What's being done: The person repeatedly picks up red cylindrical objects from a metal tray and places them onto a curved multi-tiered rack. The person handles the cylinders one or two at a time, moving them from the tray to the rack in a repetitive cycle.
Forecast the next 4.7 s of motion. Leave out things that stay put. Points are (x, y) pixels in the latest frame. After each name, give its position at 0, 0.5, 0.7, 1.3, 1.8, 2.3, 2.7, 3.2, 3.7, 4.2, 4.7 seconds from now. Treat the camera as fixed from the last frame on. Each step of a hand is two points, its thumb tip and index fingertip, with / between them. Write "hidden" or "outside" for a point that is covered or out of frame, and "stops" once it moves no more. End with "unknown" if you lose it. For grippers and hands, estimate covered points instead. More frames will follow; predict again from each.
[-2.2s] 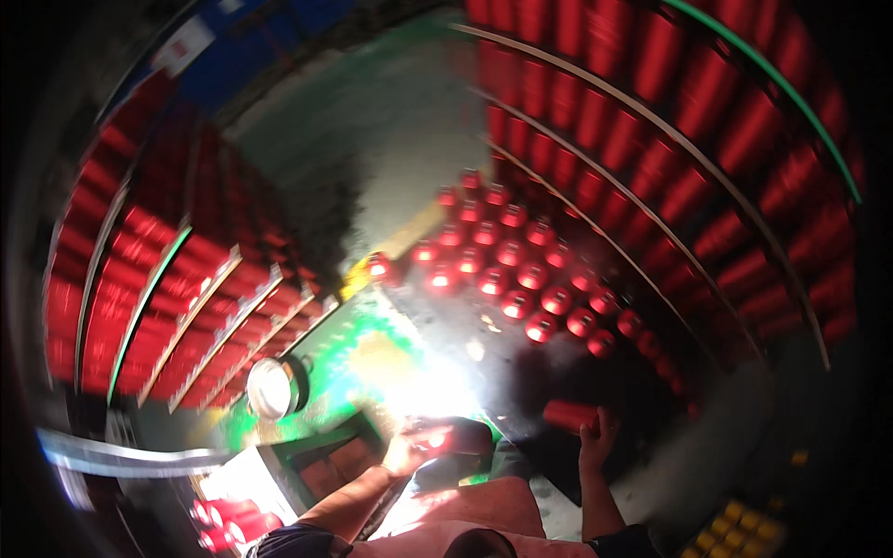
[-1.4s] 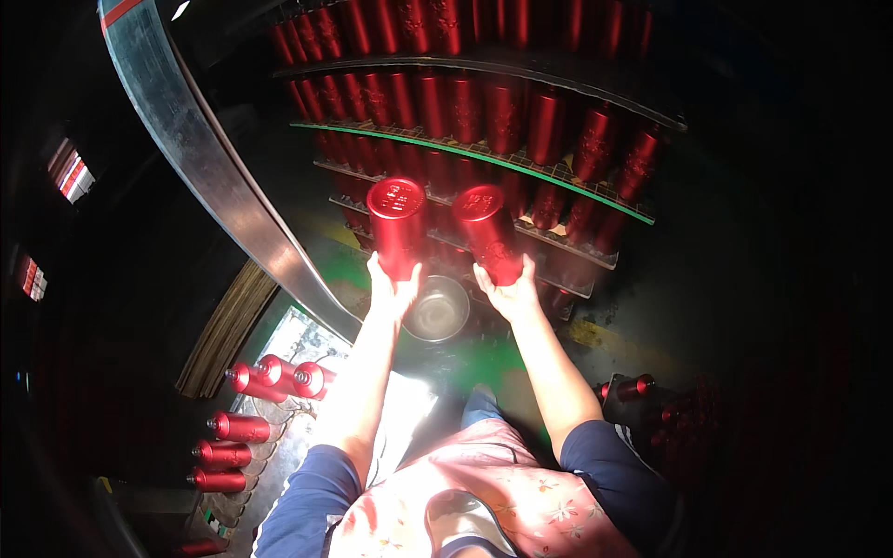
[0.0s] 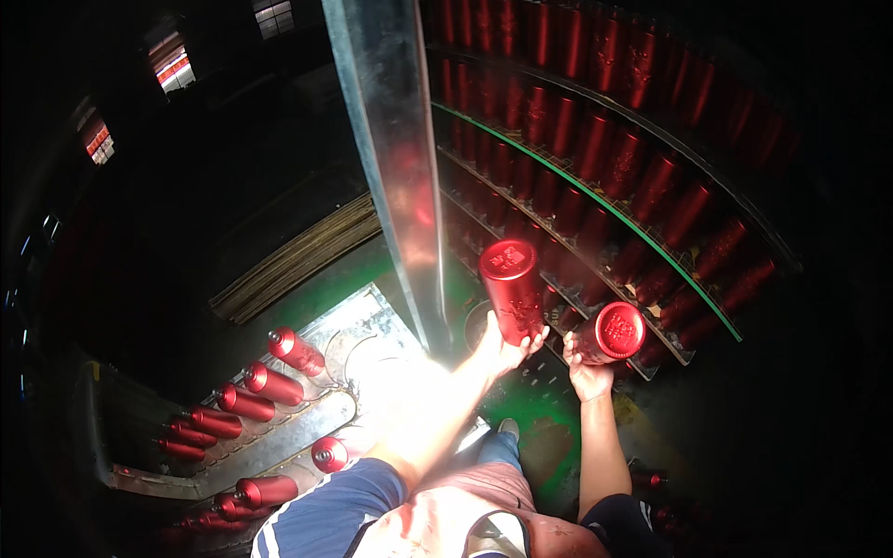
red metallic bottle: (513, 290) (399, 418) (282, 389) (269, 356) (242, 371) hidden hidden hidden hidden hidden hidden
red metallic bottle: (610, 335) (580, 426) (543, 443) (301, 347) (276, 348) hidden hidden hidden hidden hidden hidden
red metallic bottle: hidden hidden hidden hidden hidden hidden hidden outside outside (561, 533) (548, 274)
red metallic bottle: hidden hidden hidden hidden hidden hidden hidden outside outside outside (613, 314)
left hand: (494, 300)/(536, 311) (359, 412)/(392, 415) (234, 379)/(241, 363) (283, 362)/(280, 346) (292, 408)/(295, 391) (481, 550)/(491, 548) outside outside outside (541, 530)/(568, 503) (514, 264)/(523, 262)
right hand: (622, 341)/(581, 329) (596, 439)/(558, 426) (567, 437)/(541, 423) (318, 356)/(315, 324) (290, 362)/(280, 343) outside outside outside outside outside (632, 343)/(621, 331)

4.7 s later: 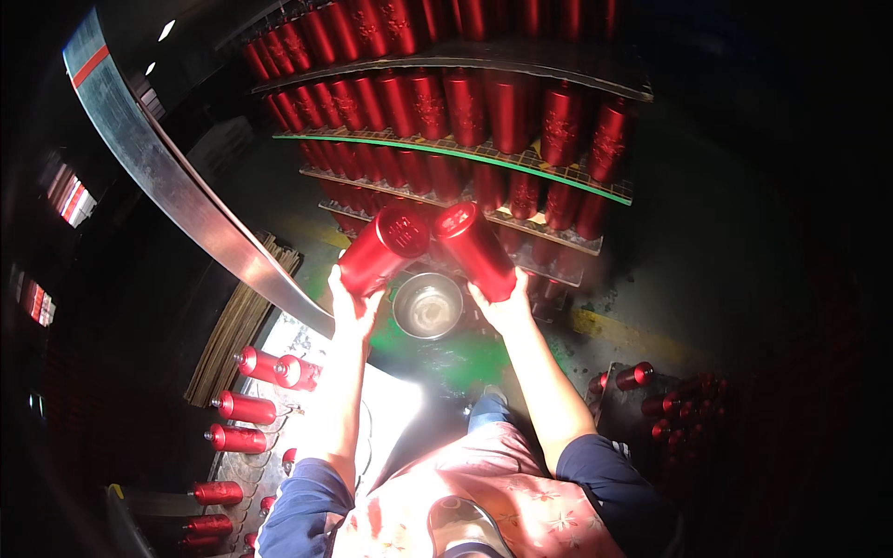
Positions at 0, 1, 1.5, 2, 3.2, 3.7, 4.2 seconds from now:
red metallic bottle: (382, 251) (323, 215) (332, 214) (403, 315) (236, 455) (207, 485) hidden
red metallic bottle: (476, 250) (387, 175) (413, 180) (528, 305) (317, 465) (286, 503) hidden
left hand: (332, 267)/(349, 256) (328, 233)/(355, 213) (335, 228)/(369, 213) (381, 321)/(410, 319) (232, 453)/(218, 441) (217, 509)/(213, 502) (353, 467)/(357, 460)
right hand: (513, 268)/(495, 262) (400, 179)/(374, 187) (419, 185)/(393, 192) (529, 305)/(504, 306) (316, 432)/(311, 404) (304, 521)/(283, 517) (402, 485)/(392, 476)

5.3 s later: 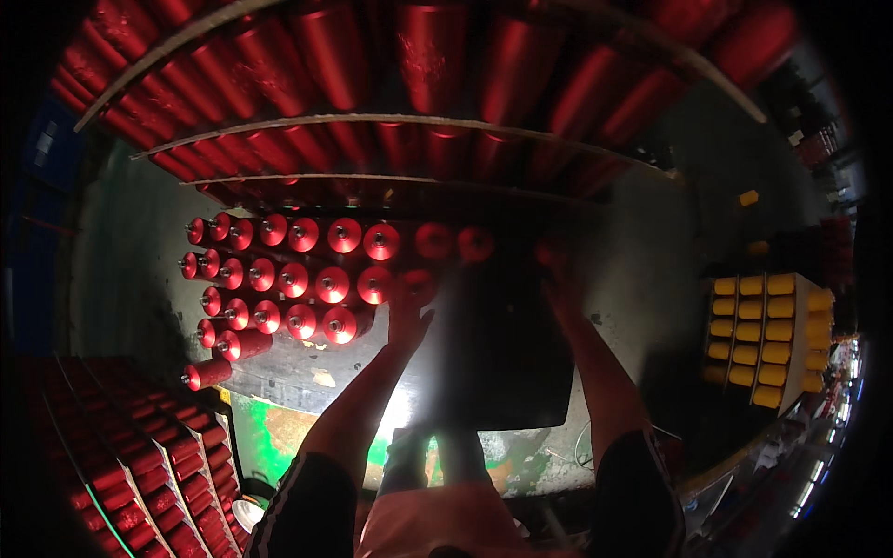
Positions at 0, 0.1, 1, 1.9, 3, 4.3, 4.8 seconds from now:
red metallic bottle: (416, 287) (415, 286) (320, 469) outside outside outside outside
red metallic bottle: (553, 255) (553, 258) (469, 403) (166, 544) outside outside outside
left hand: (430, 315)/(428, 285) (433, 305)/(431, 277) (323, 486)/(304, 468) outside outside outside outside
right hand: (545, 282)/(556, 257) (542, 270)/(553, 244) (487, 399)/(489, 372) (154, 528)/(163, 534) outside outside outside

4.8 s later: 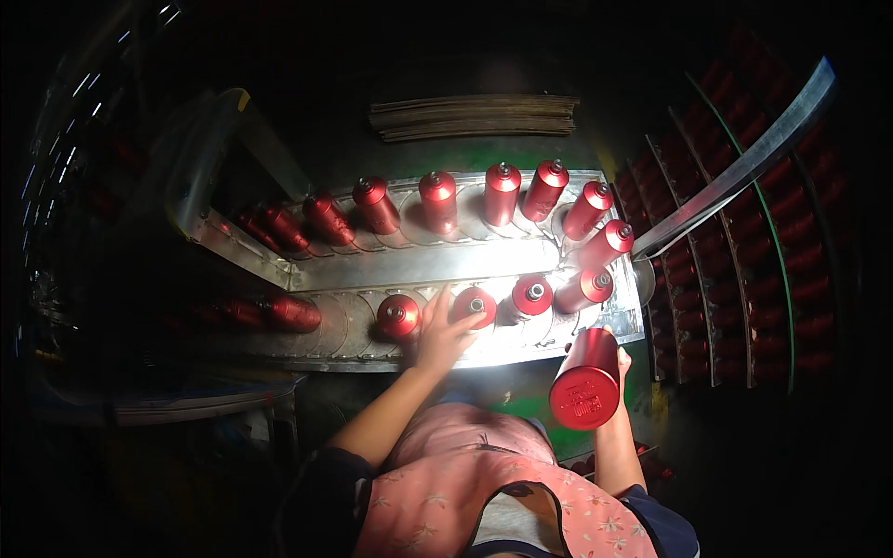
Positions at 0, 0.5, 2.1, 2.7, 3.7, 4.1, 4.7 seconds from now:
red metallic bottle: (473, 310) (430, 314) hidden hidden hidden hidden hidden
red metallic bottle: (586, 378) (520, 367) hidden hidden hidden hidden hidden
red metallic bottle: hidden hidden (597, 544) (591, 539) (735, 337) (716, 222) (709, 193)
red metallic bottle: hidden hidden (576, 556) (570, 551) (715, 413) (740, 273) (741, 228)
left hand: (469, 333)/(473, 312) (428, 309)/(422, 288) (641, 498)/(642, 500) (576, 534)/(586, 546) (730, 307)/(729, 288) (704, 221)/(712, 236) (696, 196)/(707, 210)
right hand: (620, 342)/(590, 337) (551, 355)/(551, 324) (570, 536)/(578, 543) (570, 535)/(577, 544) (718, 433)/(719, 431) (739, 293)/(736, 282) (740, 236)/(731, 221)

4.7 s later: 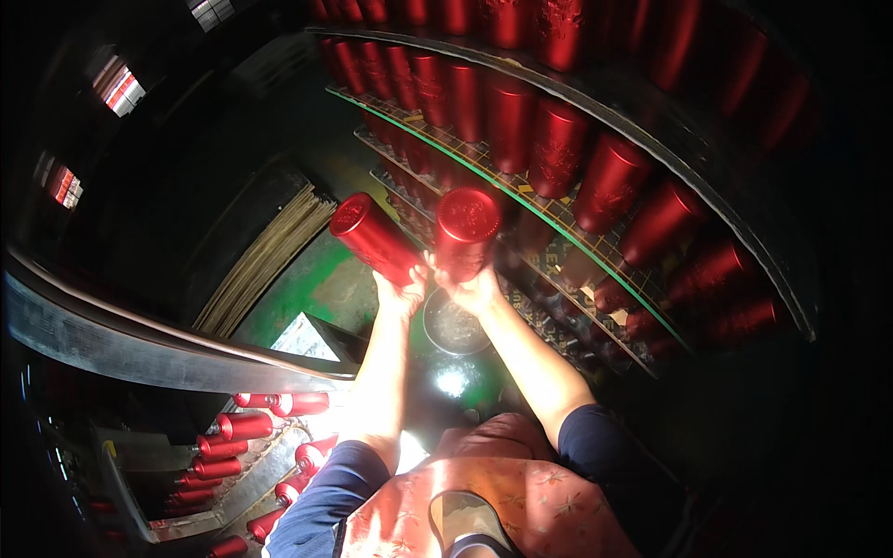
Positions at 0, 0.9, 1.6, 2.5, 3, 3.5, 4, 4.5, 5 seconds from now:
red metallic bottle: (377, 240) (422, 343) (324, 553) (283, 529) hidden hidden hidden hidden hidden
red metallic bottle: (465, 234) (545, 400) (420, 532) (297, 507) hidden hidden hidden hidden hidden
red metallic bottle: hidden hidden hidden hidden (619, 516) (623, 513) (585, 522) (496, 372) (422, 243)
red metallic bottle: hidden hidden hidden hidden (610, 549) (608, 545) (582, 545) (569, 416) (513, 260)
left hand: (374, 253)/(409, 247) (411, 350)/(442, 346) (288, 553)/(294, 538) (337, 515)/(338, 509) (571, 529)/(588, 523) (610, 520)/(622, 513) (567, 510)/(581, 496) (447, 355)/(455, 331) (412, 255)/(447, 252)
right hand: (482, 236)/(442, 238) (569, 369)/(550, 364) (439, 502)/(425, 489) (401, 504)/(397, 494) (579, 554)/(596, 551) (593, 535)/(609, 534) (579, 549)/(594, 544) (601, 429)/(597, 410) (529, 272)/(486, 262)

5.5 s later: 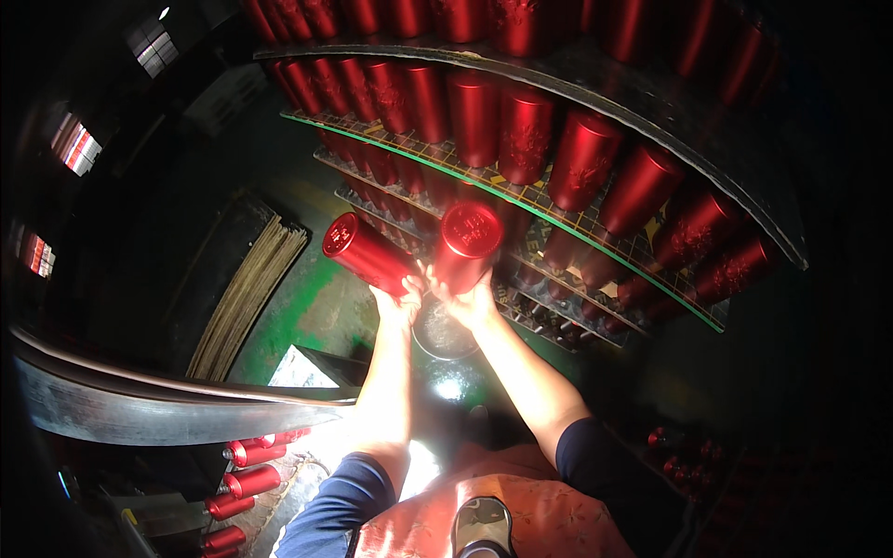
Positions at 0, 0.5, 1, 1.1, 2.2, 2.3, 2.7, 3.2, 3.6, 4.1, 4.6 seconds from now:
red metallic bottle: (371, 255) (387, 261) (450, 498) (414, 543) (220, 509) (221, 507) (250, 544) (250, 544) hidden hidden hidden
red metallic bottle: (465, 246) (504, 277) (584, 443) (568, 457) (233, 481) (234, 478) (256, 525) (256, 525) hidden hidden hidden
red metallic bottle: hidden hidden hidden hidden hidden hidden hidden hidden (608, 9) (624, 25) (459, 137)
red metallic bottle: hidden hidden hidden hidden hidden hidden hidden hidden (760, 85) (732, 72) (752, 100)
left hand: (368, 267)/(401, 256) (384, 273)/(419, 262) (398, 472)/(422, 456) (363, 515)/(378, 497) (254, 477)/(238, 465) (256, 478)/(238, 465) (246, 501)/(232, 492) (463, 341)/(468, 312) outside (656, 11)/outside (382, 103)/(378, 84)
right hand: (487, 253)/(436, 252) (519, 278)/(472, 280) (597, 428)/(565, 436) (589, 439)/(554, 450) (259, 465)/(241, 455) (258, 465)/(237, 454) (400, 488)/(383, 475) (731, 377)/(740, 357) (777, 87)/(779, 57) (731, 47)/(734, 28) (819, 118)/(799, 88)

